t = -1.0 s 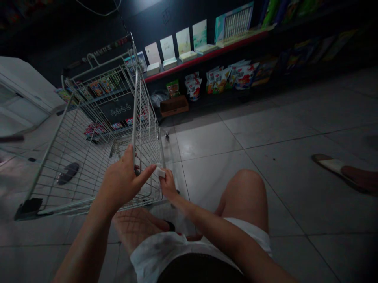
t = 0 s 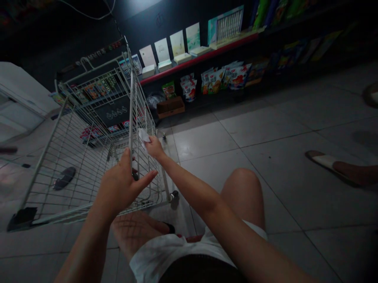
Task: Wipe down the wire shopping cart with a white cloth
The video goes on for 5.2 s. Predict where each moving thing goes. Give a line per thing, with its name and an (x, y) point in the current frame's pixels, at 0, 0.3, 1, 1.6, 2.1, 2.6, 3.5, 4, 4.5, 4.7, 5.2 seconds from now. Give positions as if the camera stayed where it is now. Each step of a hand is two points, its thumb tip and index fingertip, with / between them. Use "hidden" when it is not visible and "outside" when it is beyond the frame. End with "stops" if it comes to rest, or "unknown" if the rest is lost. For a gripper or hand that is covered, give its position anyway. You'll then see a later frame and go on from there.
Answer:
wire shopping cart: (100, 143) (101, 144) (99, 145) (100, 143) (100, 143) (99, 145) (97, 146) (89, 148) (96, 146) (119, 135) (151, 124)
white cloth: (144, 137) (149, 168) (138, 138) (163, 182) (160, 166) (152, 155) (109, 158) (113, 146) (121, 148) (124, 142) (174, 89)
left hand: (156, 171)/(136, 150) (153, 173)/(132, 153) (156, 173)/(132, 150) (151, 171)/(132, 161) (151, 170)/(132, 161) (152, 169)/(134, 164) (143, 177)/(128, 173) (125, 190)/(124, 188) (127, 201)/(127, 196) (121, 196)/(125, 185) (111, 182)/(111, 185)
right hand: (147, 140)/(146, 140) (151, 175)/(150, 176) (138, 145)/(137, 145) (165, 182)/(161, 178) (159, 168)/(157, 167) (150, 157)/(147, 154) (114, 156)/(110, 151) (114, 148)/(121, 147) (122, 150)/(129, 149) (124, 147)/(129, 146) (173, 94)/(171, 89)

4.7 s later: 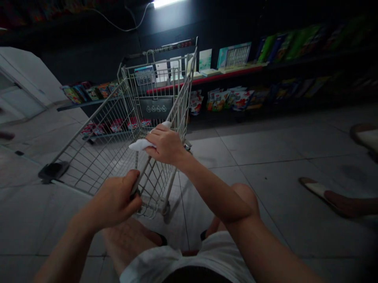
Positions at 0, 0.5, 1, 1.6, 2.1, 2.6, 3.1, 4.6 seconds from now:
wire shopping cart: (142, 135) (172, 129) (188, 128) (187, 128) (187, 126) (185, 126) (185, 127) (178, 126)
white cloth: (144, 142) (194, 101) (200, 123) (189, 138) (195, 145) (200, 148) (178, 173) (188, 170)
left hand: (137, 193)/(140, 183) (127, 178)/(125, 182) (133, 170)/(125, 175) (157, 164)/(145, 163) (160, 165)/(148, 159) (157, 166)/(145, 160) (157, 168)/(145, 161) (164, 167)/(164, 167)
right hand: (143, 147)/(147, 146) (193, 105)/(190, 101) (196, 134)/(197, 119) (186, 145)/(191, 127) (197, 152)/(195, 140) (199, 155)/(199, 144) (182, 180)/(179, 166) unknown

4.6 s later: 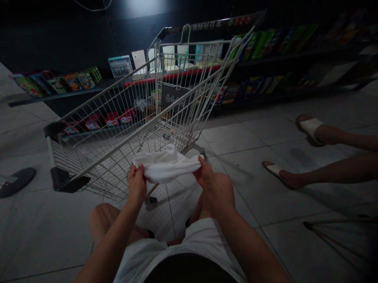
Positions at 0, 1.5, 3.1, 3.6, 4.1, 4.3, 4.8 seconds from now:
white cloth: (167, 165) (175, 176) (171, 201) (169, 191) (171, 185) (190, 131) (124, 142)
left hand: (142, 163)/(142, 164) (147, 187)/(144, 183) (161, 187)/(162, 183) (166, 185)/(165, 179) (170, 194)/(170, 190) (152, 188)/(150, 179) (100, 155)/(96, 157)

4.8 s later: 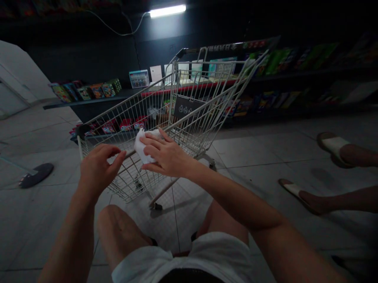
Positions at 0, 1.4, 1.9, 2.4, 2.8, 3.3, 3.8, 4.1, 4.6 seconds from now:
white cloth: (146, 145) (174, 121) (186, 115) (167, 122) (200, 117) (183, 141) (170, 157) (155, 153) (164, 184)
left hand: (126, 154)/(121, 156) (128, 159)/(122, 168) (123, 162)/(115, 171) (118, 156)/(112, 160) (149, 146)/(137, 152) (151, 143)/(140, 150) (151, 143)/(141, 150) stops
right hand: (141, 171)/(141, 154) (170, 127)/(169, 117) (183, 118)/(179, 111) (166, 135)/(159, 126) (197, 124)/(194, 111) (180, 152)/(177, 141) (172, 168)/(164, 162) (157, 165)/(149, 161) (166, 190)/(160, 189)

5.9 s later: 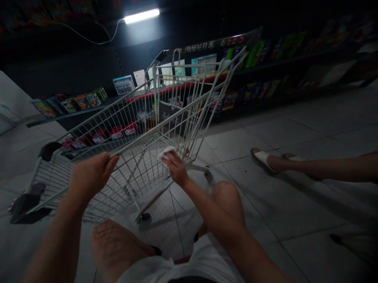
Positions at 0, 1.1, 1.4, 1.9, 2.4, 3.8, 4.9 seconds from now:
wire shopping cart: (145, 138) (140, 142) (138, 144) (133, 148) (128, 148) (126, 151) (125, 150)
white cloth: (167, 153) (193, 128) (191, 120) (172, 179) (186, 127) (179, 180) (161, 183)
left hand: (117, 159)/(108, 167) (156, 130)/(149, 134) (151, 133)/(144, 138) (142, 136)/(136, 139) (136, 138)/(130, 141) (128, 142)/(122, 146) (134, 139)/(130, 141)
right hand: (170, 164)/(161, 159) (193, 140)/(189, 127) (189, 128)/(184, 114) (177, 186)/(168, 181) (184, 136)/(181, 122) (182, 178)/(175, 171) (165, 177)/(169, 169)

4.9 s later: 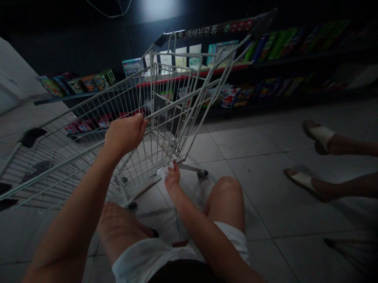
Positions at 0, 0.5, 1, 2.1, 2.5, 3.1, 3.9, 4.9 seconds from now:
wire shopping cart: (136, 134) (134, 136) (133, 137) (136, 135) (137, 134) (136, 134) (122, 139) (105, 142)
white cloth: (165, 171) (151, 183) hidden (166, 169) (218, 90) (201, 126) (191, 117) (248, 11)
left hand: (147, 123)/(141, 125) (154, 120)/(147, 122) (154, 120)/(149, 122) (157, 121)/(147, 126) (184, 105)/(175, 107) (179, 103)/(168, 110) (146, 118)/(136, 129) (169, 104)/(155, 115)
right hand: (170, 166)/(174, 159) (153, 181)/(154, 170) unknown

